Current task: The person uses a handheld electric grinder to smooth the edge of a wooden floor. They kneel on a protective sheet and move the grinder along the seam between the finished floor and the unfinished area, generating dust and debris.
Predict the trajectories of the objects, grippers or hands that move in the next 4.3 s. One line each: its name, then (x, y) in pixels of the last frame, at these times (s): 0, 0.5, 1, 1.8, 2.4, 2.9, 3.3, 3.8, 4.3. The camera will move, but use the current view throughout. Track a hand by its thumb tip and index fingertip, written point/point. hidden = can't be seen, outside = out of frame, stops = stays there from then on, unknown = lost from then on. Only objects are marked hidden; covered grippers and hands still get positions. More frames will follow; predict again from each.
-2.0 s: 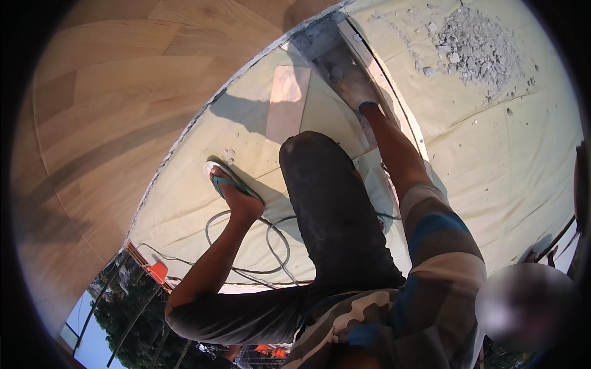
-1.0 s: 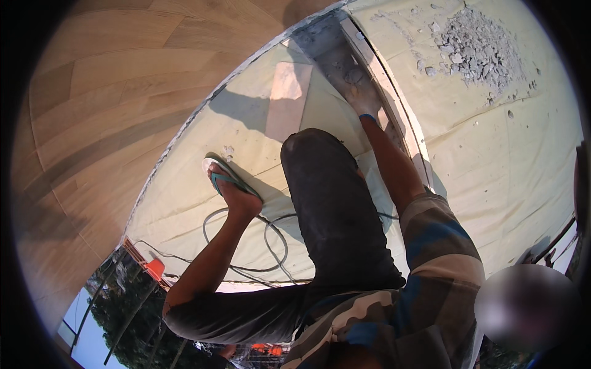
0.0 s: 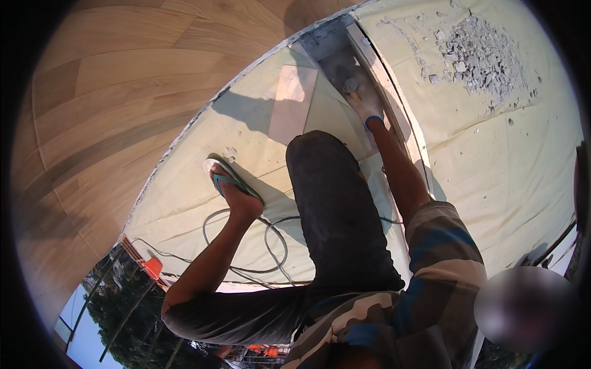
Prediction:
small trowel with wooden handle: (354, 92) (349, 88) (364, 96) (358, 87) (350, 88) (376, 104) (339, 75) (381, 138) (353, 108)
left hand: (243, 176)/(224, 164) (238, 173)/(225, 161) (227, 170)/(226, 161) (219, 168)/(228, 162) (219, 167)/(228, 160) (221, 163)/(232, 157) (220, 168)/(231, 163) (225, 167)/(232, 162) (233, 173)/(227, 167)
right hand: (347, 92)/(352, 85) (342, 92)/(349, 85) (355, 104)/(363, 99) (349, 86)/(350, 78) (350, 86)/(359, 73) (358, 113)/(363, 106) (338, 82)/(344, 78) (372, 142)/(379, 138) (356, 113)/(359, 101)

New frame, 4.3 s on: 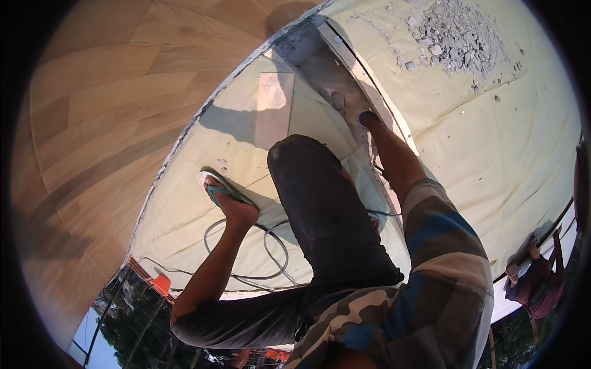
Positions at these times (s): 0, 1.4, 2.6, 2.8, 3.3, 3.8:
small trowel with wooden handle: (340, 105) (333, 87) (339, 105) (336, 92) (325, 83) (321, 83)
left hand: (225, 180)/(220, 174) (212, 183)/(222, 177) stops
right hand: (343, 110)/(346, 98) (328, 88)/(334, 82) (337, 108)/(342, 103) (333, 102)/(335, 97) (325, 85)/(327, 75) (322, 82)/(328, 82)

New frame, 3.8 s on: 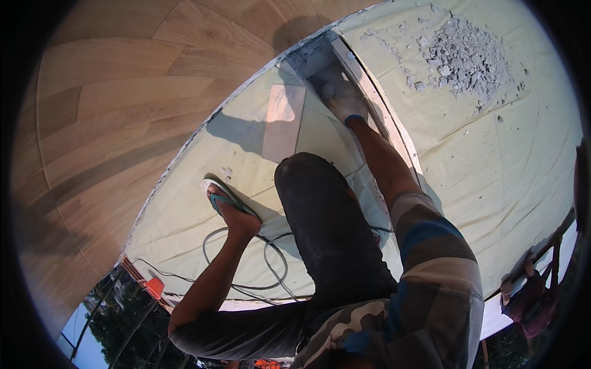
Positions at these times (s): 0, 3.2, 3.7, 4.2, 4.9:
small trowel with wooden handle: (330, 98) (484, 72) stops
right hand: (331, 97)/(337, 97) (426, 235)/(435, 215) (431, 240)/(438, 222) (428, 239)/(435, 221) (427, 234)/(436, 220)

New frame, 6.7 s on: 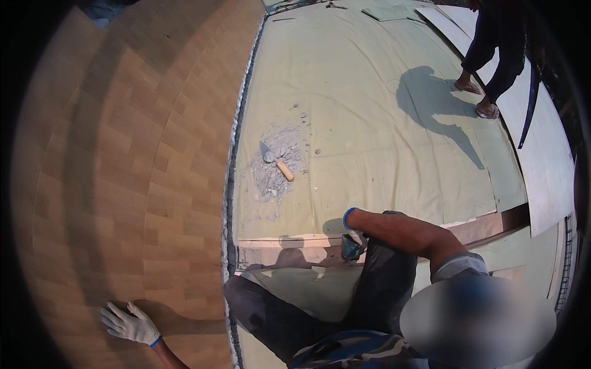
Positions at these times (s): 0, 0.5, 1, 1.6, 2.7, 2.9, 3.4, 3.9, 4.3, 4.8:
teal corded power drill: (351, 247) (309, 240) (323, 230) (404, 242) (402, 248) (403, 248) (403, 250) (444, 239) (464, 216) (382, 189)
left hand: (122, 303)/(104, 301) (74, 295)/(58, 292) (68, 287)/(52, 282) (66, 283)/(49, 274) (81, 284)/(68, 277) (76, 286)/(63, 278) (74, 287)/(63, 280) (70, 287)/(60, 281) (69, 282)/(55, 275) (75, 287)/(60, 279)
right hand: (351, 247)/(346, 238) (310, 249)/(307, 240) (326, 240)/(328, 228) (402, 247)/(402, 244) (430, 230)/(424, 237) (429, 230)/(425, 236) (425, 238)/(422, 240) (455, 237)/(450, 237) (485, 211)/(476, 215) (404, 159)/(399, 175)

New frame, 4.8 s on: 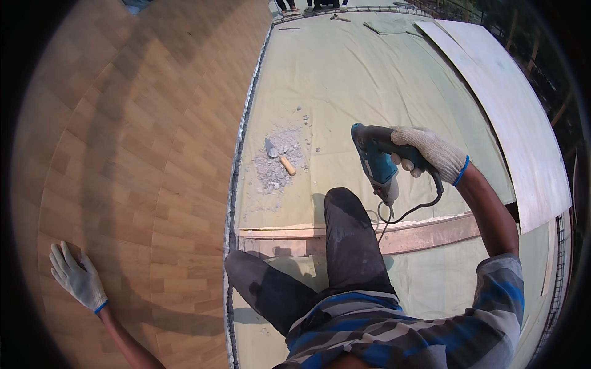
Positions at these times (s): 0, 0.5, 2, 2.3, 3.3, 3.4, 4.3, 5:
teal corded power drill: (379, 159) (288, 159) (283, 260) (295, 262) (288, 255) (286, 256) (280, 252) (283, 251)
left hand: (74, 253)/(59, 241) (73, 248)/(59, 237) (73, 254)/(57, 244) (68, 248)/(52, 237) (71, 248)/(50, 240) (72, 247)/(51, 239) (74, 240)/(50, 234) (76, 236)/(49, 233)
right hand: (395, 133)/(392, 149) (279, 136)/(290, 149) (288, 267)/(286, 268) (281, 271)/(292, 269) (280, 263)/(281, 256) (279, 263)/(279, 257) (275, 257)/(277, 253) (277, 255)/(280, 252)

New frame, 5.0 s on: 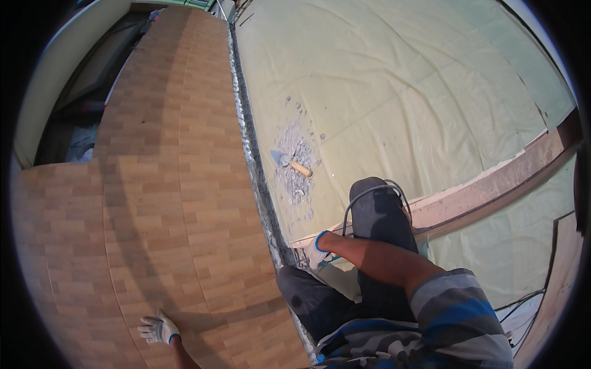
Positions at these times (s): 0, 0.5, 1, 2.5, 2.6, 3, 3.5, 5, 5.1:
right hand: (313, 269)/(319, 263) (315, 268)/(323, 261) (316, 268)/(328, 260) (322, 269)/(326, 260) (323, 270)/(327, 261) (321, 270)/(324, 261) (320, 269)/(324, 261) (329, 258)/(324, 244) (334, 259)/(330, 242)

